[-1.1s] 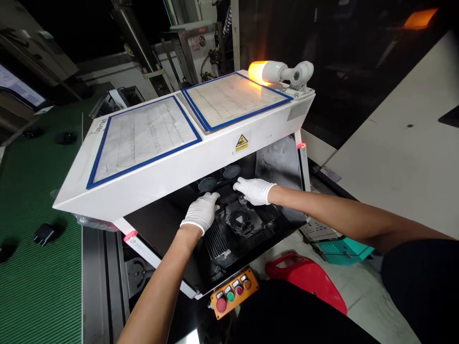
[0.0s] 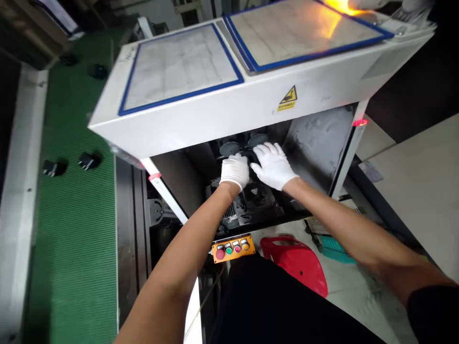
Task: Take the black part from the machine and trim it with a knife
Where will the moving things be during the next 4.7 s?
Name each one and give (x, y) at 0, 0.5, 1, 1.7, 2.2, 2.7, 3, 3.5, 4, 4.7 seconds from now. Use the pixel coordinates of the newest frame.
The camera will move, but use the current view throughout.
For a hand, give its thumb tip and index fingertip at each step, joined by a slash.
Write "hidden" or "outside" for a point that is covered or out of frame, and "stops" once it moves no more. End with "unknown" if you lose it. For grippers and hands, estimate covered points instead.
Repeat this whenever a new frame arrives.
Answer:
left hand: (248, 164)/(244, 160) outside/(228, 341) outside unknown
right hand: (254, 167)/(257, 158) (238, 273)/(234, 256) (234, 304)/(233, 284) outside outside outside outside outside outside unknown

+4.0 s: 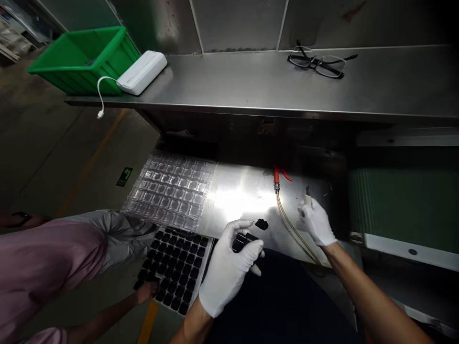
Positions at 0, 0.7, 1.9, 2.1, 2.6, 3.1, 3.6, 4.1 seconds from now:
slim metal knife: (308, 198) (280, 235) (277, 239) (278, 239) (279, 237) (278, 234) (277, 228) (291, 204)
left hand: (263, 237)/(251, 224) (268, 252)/(255, 236) (272, 260)/(253, 239) (273, 259)/(254, 239) (275, 258)/(258, 238) (271, 255)/(256, 237) (247, 231)/(255, 238) (232, 225)/(248, 234)
right hand: (300, 206)/(297, 206) (260, 245)/(261, 251) (254, 246)/(262, 259) (257, 244)/(264, 263) (260, 242)/(268, 264) (260, 243)/(269, 268) (254, 236)/(262, 256) (285, 199)/(284, 207)

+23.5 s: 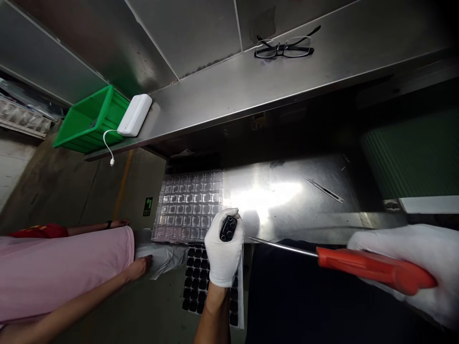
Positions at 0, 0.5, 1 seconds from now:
black plastic part: (228, 228) (235, 220) (246, 229)
red air blow gun with hose: hidden (298, 186) (277, 181)
left hand: (238, 219)/(238, 210) (219, 211)/(240, 208) (251, 219)/(248, 212)

